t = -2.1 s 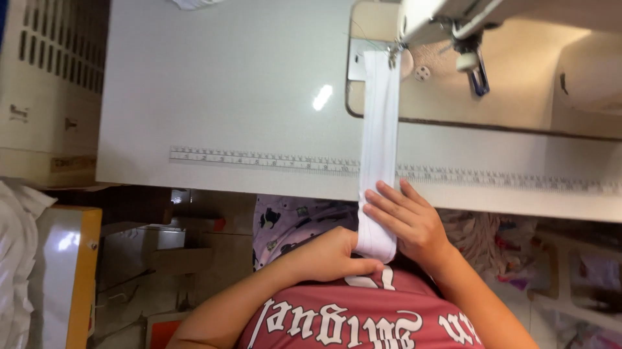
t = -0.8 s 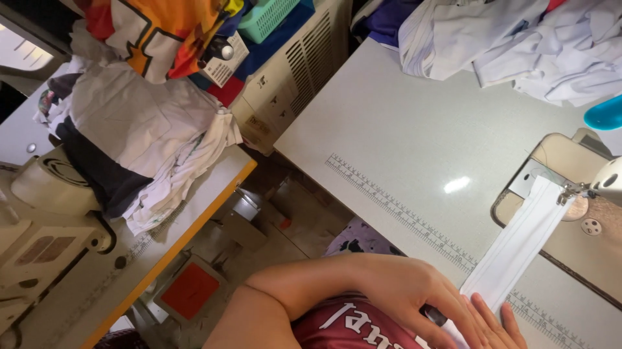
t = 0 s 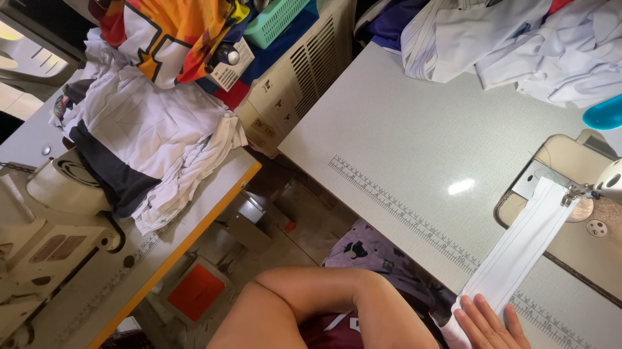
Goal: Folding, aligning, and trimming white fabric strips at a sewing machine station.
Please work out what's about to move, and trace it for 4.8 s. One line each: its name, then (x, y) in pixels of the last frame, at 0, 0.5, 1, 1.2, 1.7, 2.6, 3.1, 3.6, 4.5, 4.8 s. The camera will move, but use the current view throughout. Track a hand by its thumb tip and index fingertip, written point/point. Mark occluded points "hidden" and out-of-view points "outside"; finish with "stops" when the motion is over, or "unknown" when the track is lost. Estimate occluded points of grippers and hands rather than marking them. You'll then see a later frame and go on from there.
white fabric strip: (503, 267) (506, 263) (501, 264) (502, 268) (512, 260) (491, 258) (509, 253) (506, 270) (525, 264) (524, 263)
right hand: (451, 334)/(457, 307) (464, 340)/(459, 308) (466, 348)/(462, 310) (468, 333)/(457, 314) (474, 328)/(466, 310) unknown

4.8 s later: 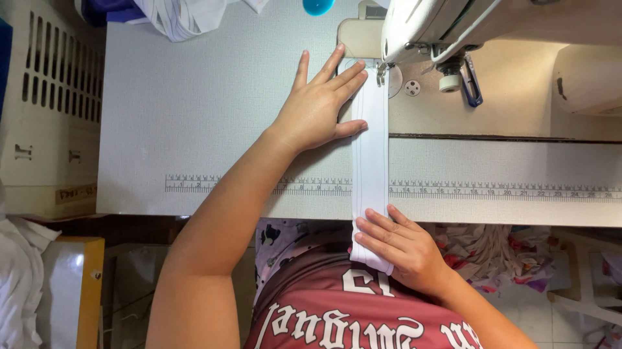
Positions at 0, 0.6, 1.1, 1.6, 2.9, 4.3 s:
white fabric strip: (370, 168) (373, 167) (371, 166) (372, 154) (364, 134) (372, 150)
left hand: (365, 126)/(366, 72) (367, 126)/(366, 71) (366, 126)/(366, 71) (363, 111)/(365, 56) (355, 79)/(359, 20) (367, 210)/(394, 198)
right hand: (380, 249)/(357, 236) (383, 246)/(359, 234) (382, 245)/(360, 235) (381, 231)/(358, 220) (370, 219)/(352, 204) (378, 226)/(368, 219)

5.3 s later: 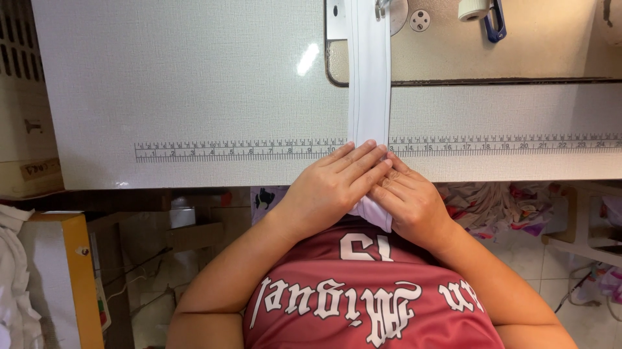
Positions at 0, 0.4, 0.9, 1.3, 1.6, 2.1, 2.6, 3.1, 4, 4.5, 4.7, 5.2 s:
white fabric strip: (369, 102) (370, 95) (366, 89) (366, 82) (365, 69) (363, 56) (363, 43) (365, 30) (368, 11) outside outside outside
left hand: (368, 173)/(393, 159) (367, 171)/(392, 159) (364, 167)/(388, 153) (362, 165)/(387, 150) (360, 165)/(384, 149) (356, 162)/(378, 146) (363, 156)/(384, 138) (363, 146)/(385, 122) (359, 88)/(360, 13) (359, 70)/outside (357, 64)/outside (358, 45)/outside
right hand: (374, 191)/(362, 182) (374, 189)/(362, 183) (369, 184)/(358, 177) (368, 182)/(358, 177) (367, 179)/(356, 176) (356, 180)/(350, 171) (363, 176)/(361, 167) (370, 160)/(366, 150) (375, 134)/(354, 116) (365, 124)/(351, 100) (362, 120)/(351, 95) (353, 127)/(349, 84)

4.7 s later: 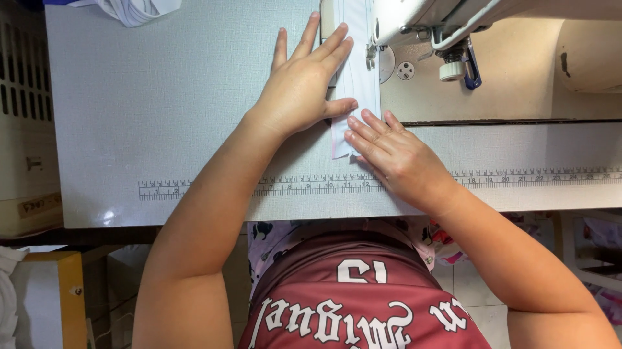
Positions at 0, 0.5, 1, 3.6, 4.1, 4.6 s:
white fabric strip: (359, 50) (356, 42) (356, 31) (367, 22) outside outside
left hand: (352, 108)/(350, 39) (352, 91)/(346, 22) (351, 72)/(344, 3) (359, 29)/outside (355, 24)/outside (319, 17)/(322, 10)
right hand: (357, 158)/(347, 136) (349, 164)/(345, 126) (342, 159)/(341, 116) unknown

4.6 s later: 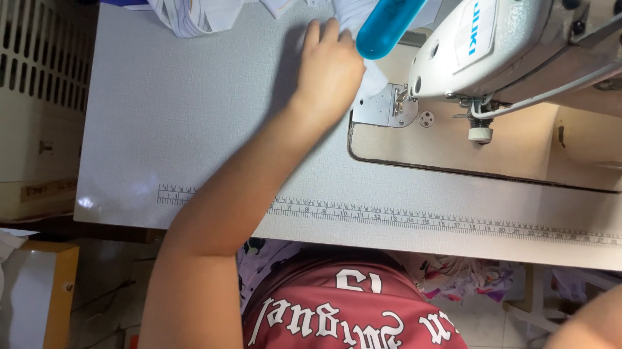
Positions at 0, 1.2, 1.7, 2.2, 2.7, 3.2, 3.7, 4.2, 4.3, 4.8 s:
white fabric strip: (352, 19) (316, 47) (314, 53) (315, 53) (316, 53) (319, 52) (317, 56) (339, 77) (337, 73) (327, 138)
blue thread snips: hidden (382, 143) (369, 132) (369, 131) (369, 128) (368, 128) (361, 152) (495, 136) (507, 151) (507, 151)
left hand: (357, 61)/(361, 55) (330, 111)/(325, 115) (331, 112)/(327, 118) (333, 113)/(327, 118) (333, 113)/(329, 117) (333, 114)/(328, 118) (329, 121)/(324, 124) (373, 152)/(382, 132) (377, 134)/(388, 116) (305, 96)/(341, 81)
right hand: (568, 157)/(568, 147) (389, 131)/(370, 136) (373, 114)/(367, 128) (373, 112)/(370, 128) (375, 111)/(371, 126) (375, 111)/(371, 126) (375, 148)/(364, 147) (481, 149)/(500, 129) (432, 174)/(433, 162) (364, 226)/(348, 223)

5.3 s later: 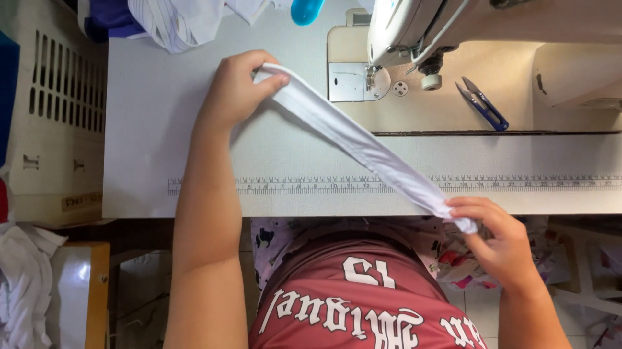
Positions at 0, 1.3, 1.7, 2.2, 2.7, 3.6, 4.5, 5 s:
white fabric strip: (362, 145) (392, 167) (382, 179) (361, 199) (358, 189) (351, 171) (348, 167) (347, 168)
blue thread snips: (483, 105) (483, 105) (483, 105) (483, 105) (483, 105) (483, 105) (384, 124) (362, 115)
left hand: (283, 80)/(279, 82) (320, 73)/(314, 75) (350, 112)/(338, 98) (347, 163)/(338, 146) (340, 133)/(344, 122) (321, 80)/(323, 73) (325, 92)/(326, 96) (327, 89)/(327, 94)
right hand: (465, 225)/(449, 216) (472, 247)/(465, 233) (421, 275)/(409, 268) (392, 262)/(382, 254) (367, 167)/(354, 148) (369, 140)/(347, 125) (381, 128)/(378, 105) (359, 117)/(358, 101)

